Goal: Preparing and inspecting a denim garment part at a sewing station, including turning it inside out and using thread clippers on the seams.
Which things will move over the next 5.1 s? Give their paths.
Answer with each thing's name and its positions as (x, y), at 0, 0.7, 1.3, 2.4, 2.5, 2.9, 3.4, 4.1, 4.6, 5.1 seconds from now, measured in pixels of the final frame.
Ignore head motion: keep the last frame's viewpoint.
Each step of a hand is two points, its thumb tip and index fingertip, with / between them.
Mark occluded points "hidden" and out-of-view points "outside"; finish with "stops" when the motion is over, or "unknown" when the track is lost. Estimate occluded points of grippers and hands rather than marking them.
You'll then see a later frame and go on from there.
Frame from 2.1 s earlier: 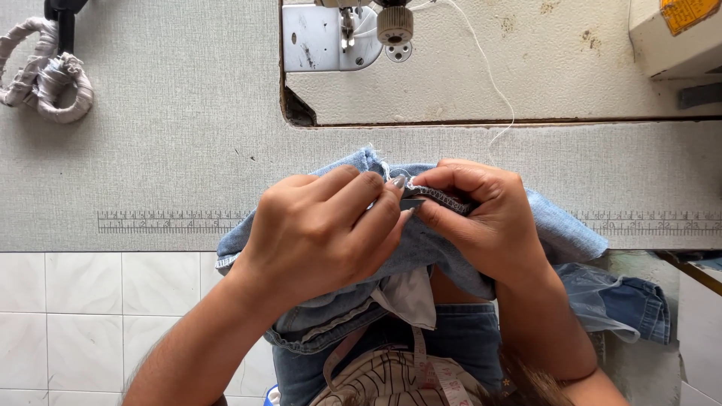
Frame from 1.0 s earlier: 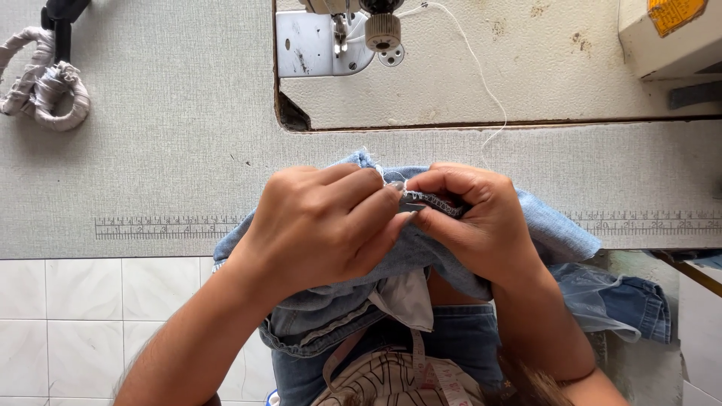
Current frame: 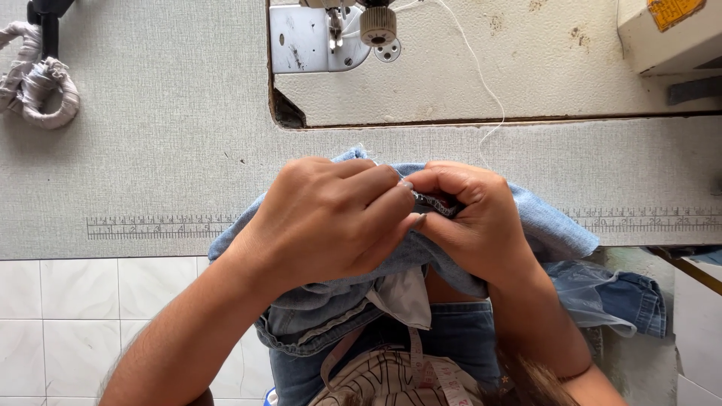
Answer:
light blue denim garment: (406, 250) (406, 249) (405, 247) (407, 252) (408, 252) (411, 251) (411, 252) (414, 250) (417, 249) (421, 251)
black thread clippers: hidden (388, 203) (373, 206) (405, 213) (408, 214) (412, 214) (414, 215) (421, 214) hidden hidden
left hand: (418, 208)/(380, 214) (409, 217)/(398, 182) (381, 221)/(383, 199) (415, 222)/(407, 196) (417, 224)/(409, 197) (420, 223)/(411, 196) (420, 221)/(410, 198) (432, 218)/(422, 198) (433, 204)/(413, 202) (439, 203)/(411, 214)
right hand: (399, 210)/(400, 199) (404, 215)/(404, 198) (431, 232)/(436, 211) (434, 212)/(431, 203) (433, 212)/(431, 203) (436, 211)/(433, 202) (435, 212)/(432, 203) (435, 212)/(434, 203) (430, 210)/(436, 204) (429, 214)/(434, 201)

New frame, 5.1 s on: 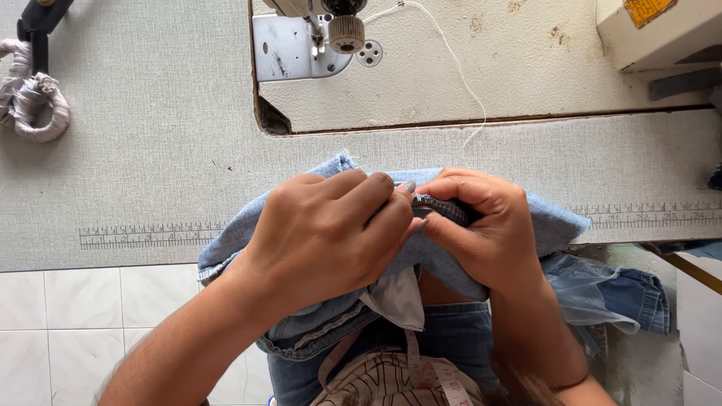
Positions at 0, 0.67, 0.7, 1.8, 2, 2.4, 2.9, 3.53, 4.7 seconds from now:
left hand: (415, 205)/(388, 217) (426, 210)/(387, 213) (426, 210)/(387, 213) (413, 216)/(389, 205) (417, 216)/(392, 203) (416, 215)/(395, 202) (415, 212)/(394, 201) (426, 208)/(385, 215) (420, 198)/(391, 214)
right hand: (412, 215)/(416, 203) (411, 212)/(416, 206) (412, 212)/(416, 206) (428, 209)/(426, 197) (427, 209)/(427, 197) (426, 210)/(426, 199) (423, 208)/(423, 198) (413, 212)/(418, 201) (417, 208)/(421, 194)

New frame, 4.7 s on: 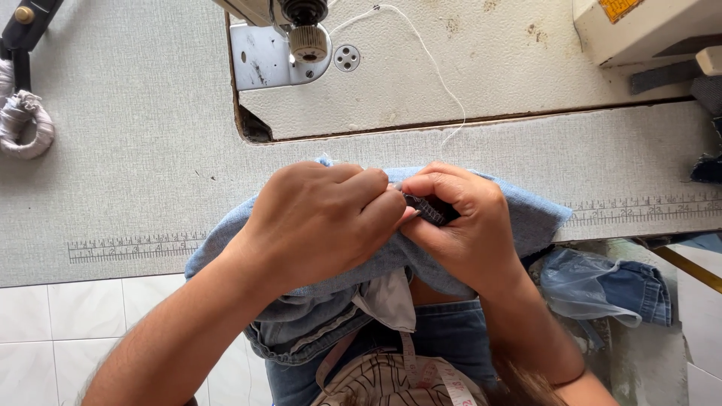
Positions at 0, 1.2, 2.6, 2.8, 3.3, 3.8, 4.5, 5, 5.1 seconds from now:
light blue denim garment: (390, 255) (379, 251) (373, 260) (373, 260) (374, 260) (377, 260) (380, 261) stops
black thread clippers: hidden (333, 211) (356, 217) (360, 217) (360, 217) (371, 218) (385, 212) hidden hidden
left hand: (398, 200)/(369, 218) (343, 215)/(347, 187) (385, 218)/(377, 198) (387, 217)/(380, 198) (385, 220)/(380, 200) (395, 219)/(385, 201) (402, 221)/(370, 213) (403, 209)/(367, 206) (404, 208)/(367, 205)

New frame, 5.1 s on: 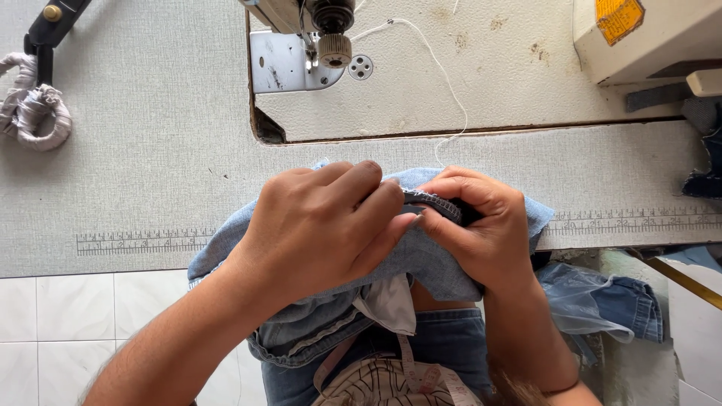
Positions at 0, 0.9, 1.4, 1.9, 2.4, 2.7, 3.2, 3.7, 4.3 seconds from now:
light blue denim garment: (390, 265) (392, 266) (393, 267) (388, 264) (360, 280) (360, 269) (349, 286) (292, 294) (288, 296)
black thread clippers: hidden hidden hidden hidden hidden (345, 185) (215, 166) stops
left hand: (414, 210)/(378, 207) (418, 217)/(377, 213) (419, 212)/(382, 212) (424, 208)/(385, 210) (412, 233)/(388, 212) (378, 195)/(350, 183) (346, 249)/(333, 223) (339, 305)/(323, 307) (342, 306)/(342, 298)
right hand: (415, 207)/(417, 200) (411, 209)/(414, 200) (412, 211)/(415, 197) (406, 209)/(416, 203) (399, 221)/(409, 205) (411, 217)/(410, 211) (419, 252)/(426, 241) (397, 288)/(391, 278) (389, 291)/(383, 263)

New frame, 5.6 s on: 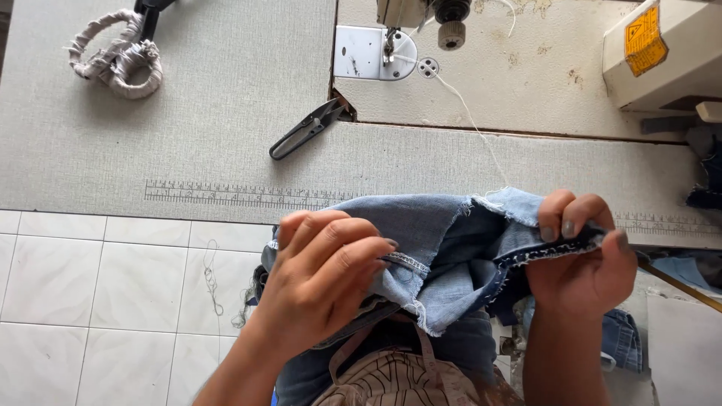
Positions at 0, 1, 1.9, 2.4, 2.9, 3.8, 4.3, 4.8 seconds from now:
light blue denim garment: (429, 257) (398, 280) (375, 277) (371, 271) (372, 275) (346, 288) (372, 311) (378, 325)
left hand: (386, 273)/(395, 257) (367, 276)/(367, 243) (380, 236)/(382, 222) (437, 284)/(426, 265) (403, 270)/(408, 259) (244, 285)/(242, 271) (337, 366)/(333, 351) (417, 378)/(422, 359)
right hand: (608, 228)/(572, 231) (485, 252)/(509, 234) (457, 282)/(446, 269) (461, 274)/(433, 252) (461, 276)/(430, 255) (439, 325)/(438, 308) (516, 307)/(507, 317) (456, 355)/(450, 344)

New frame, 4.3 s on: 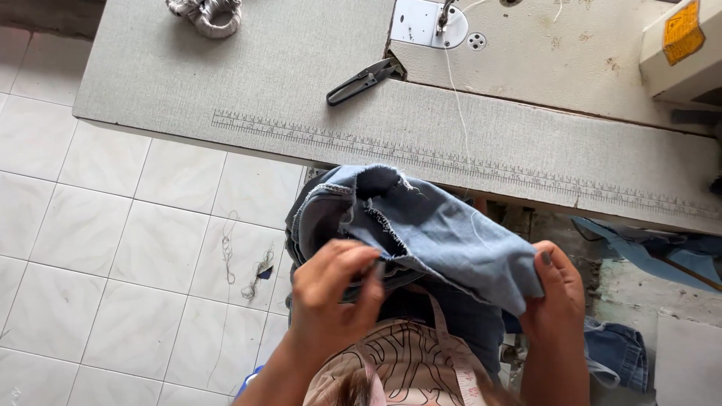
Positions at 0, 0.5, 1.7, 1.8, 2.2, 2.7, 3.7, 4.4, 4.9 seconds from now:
light blue denim garment: (406, 237) (415, 240) (427, 180) (424, 173) (438, 148) stops
black thread clippers: (361, 82) (361, 82) (361, 82) (383, 62) (402, 89) (432, 131) (429, 136) (431, 134) (418, 151)
left hand: (377, 263)/(376, 249) (450, 276)/(457, 261) (410, 90)/(406, 70) (387, 92)/(388, 59) (414, 104)/(420, 88) (426, 121)/(425, 110) (435, 124)/(419, 128) (439, 120)/(417, 133) (442, 123)/(424, 130)
right hand: (538, 255)/(528, 267) (481, 277)/(474, 274) (465, 157)/(457, 151) (460, 146)/(451, 144) (454, 128)/(445, 130) (445, 135)/(442, 132) (443, 143)/(440, 138) stops

